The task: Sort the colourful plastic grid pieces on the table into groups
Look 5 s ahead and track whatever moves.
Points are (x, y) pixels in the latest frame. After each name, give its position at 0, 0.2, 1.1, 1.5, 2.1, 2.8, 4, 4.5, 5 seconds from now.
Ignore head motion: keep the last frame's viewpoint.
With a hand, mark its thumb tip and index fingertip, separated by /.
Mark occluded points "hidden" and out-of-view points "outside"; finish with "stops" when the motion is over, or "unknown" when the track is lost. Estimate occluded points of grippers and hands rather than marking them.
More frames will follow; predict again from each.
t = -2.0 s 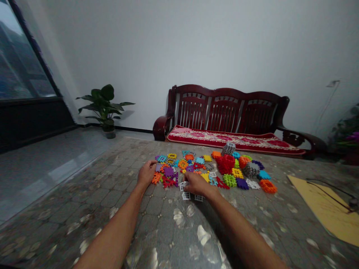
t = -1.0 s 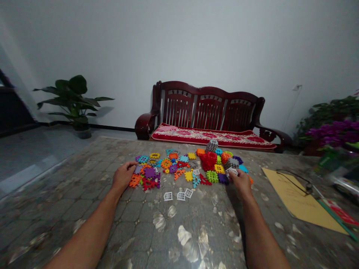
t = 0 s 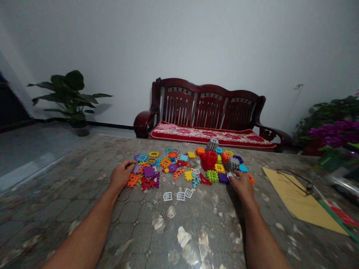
right hand: (231, 176)/(233, 172) (232, 176)/(232, 173) (233, 174)/(232, 170) (204, 177)/(199, 175) (199, 170)/(196, 171) (199, 169)/(195, 168) (193, 201)/(191, 192) (188, 197)/(184, 185) (180, 211)/(175, 197)

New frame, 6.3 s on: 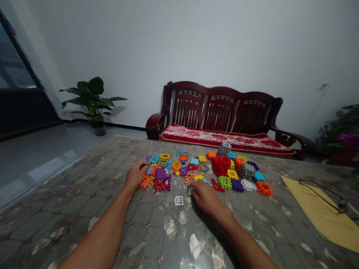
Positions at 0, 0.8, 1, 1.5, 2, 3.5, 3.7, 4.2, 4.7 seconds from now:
white window grid piece: (179, 200) (179, 200) (179, 200) (179, 200) (179, 200) hidden hidden (167, 173) (167, 172)
white window grid piece: (191, 191) (248, 181) (247, 182) (246, 183) (250, 184) hidden hidden hidden hidden
left hand: (147, 166)/(149, 165) (147, 165)/(149, 165) (147, 166)/(149, 165) (147, 166)/(149, 165) (147, 166)/(150, 165) (155, 166)/(153, 161) (159, 175)/(160, 166) (151, 172)/(156, 169) (151, 172)/(155, 169)
right hand: (195, 191)/(189, 190) (249, 178)/(249, 175) (249, 180)/(247, 178) (251, 183)/(248, 180) (219, 175)/(215, 172) (176, 176)/(168, 172) (171, 174)/(164, 170) (174, 172)/(171, 172) (169, 173)/(170, 171)

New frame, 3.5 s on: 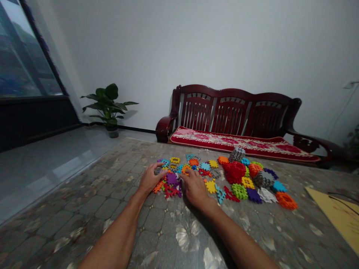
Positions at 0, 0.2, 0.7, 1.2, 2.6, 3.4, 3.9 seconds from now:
white window grid piece: hidden hidden (178, 178) (178, 177) (200, 192) (211, 179) (272, 187)
left hand: (166, 170)/(164, 165) (170, 179)/(170, 170) (162, 176)/(166, 173) stops
right hand: (187, 182)/(179, 177) (182, 179)/(175, 174) (185, 177)/(182, 177) (180, 178)/(181, 176) (203, 195)/(203, 190) (212, 181)/(209, 181) (273, 185)/(271, 182)

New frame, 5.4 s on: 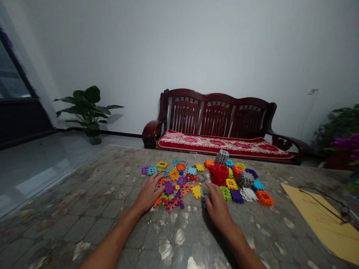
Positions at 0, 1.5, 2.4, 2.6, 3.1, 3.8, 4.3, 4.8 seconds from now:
light purple grid piece: (145, 170) (148, 173) hidden hidden (155, 177) (157, 172) (159, 167) (165, 168)
light blue grid piece: (152, 171) (153, 176) (156, 170) (156, 168) (159, 164) hidden hidden hidden
left hand: (163, 186)/(164, 177) (146, 176)/(152, 165) (154, 171)/(157, 169) (154, 169)/(156, 169) (158, 170)/(158, 164) (161, 168)/(161, 166) (158, 174)/(162, 161) (163, 171)/(164, 169)
right hand: (208, 196)/(204, 184) (196, 180)/(192, 178) (195, 181)/(191, 180) (195, 181)/(191, 181) (195, 183)/(191, 180) stops

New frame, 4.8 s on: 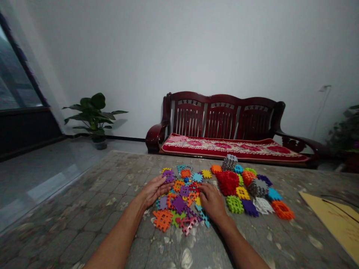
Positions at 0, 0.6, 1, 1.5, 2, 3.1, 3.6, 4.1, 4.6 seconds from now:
light purple grid piece: (168, 176) (165, 174) (168, 178) (168, 179) (168, 179) (150, 175) (153, 182) stops
dark purple solid square piece: (179, 204) (179, 204) (179, 204) (179, 204) (179, 204) (178, 204) (189, 194) (195, 192) (194, 191)
left hand: (167, 178)/(168, 176) (164, 178)/(165, 174) (167, 179)/(167, 179) (168, 181)/(167, 180) (167, 181)/(167, 180) (146, 176)/(147, 172) (151, 179)/(151, 174) (166, 188)/(167, 185) (164, 212)/(170, 197)
right hand: (202, 193)/(197, 189) (202, 193)/(197, 189) (194, 192)/(190, 189) (187, 195)/(185, 187) (197, 193)/(189, 190) (185, 203)/(184, 192) (188, 200)/(189, 184) (199, 193)/(197, 183) (199, 193)/(195, 185)

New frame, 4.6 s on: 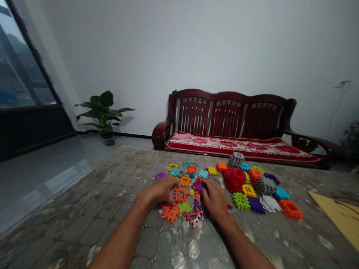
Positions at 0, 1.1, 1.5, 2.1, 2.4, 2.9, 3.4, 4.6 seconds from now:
orange square frame piece: (180, 196) (188, 188) (191, 187) (191, 186) (210, 176) (260, 161) (257, 169) (257, 174)
left hand: (172, 204)/(177, 192) (186, 194)/(187, 182) (189, 197)/(191, 181) (190, 195)/(193, 177) (163, 164)/(164, 160) (154, 171)/(154, 166) (155, 172)/(156, 169) (155, 173)/(157, 169)
right hand: (205, 189)/(201, 181) (198, 192)/(196, 178) (194, 196)/(193, 180) (199, 194)/(194, 175) (212, 181)/(211, 163) (257, 166)/(262, 153) (260, 173)/(255, 159) (262, 167)/(256, 159)

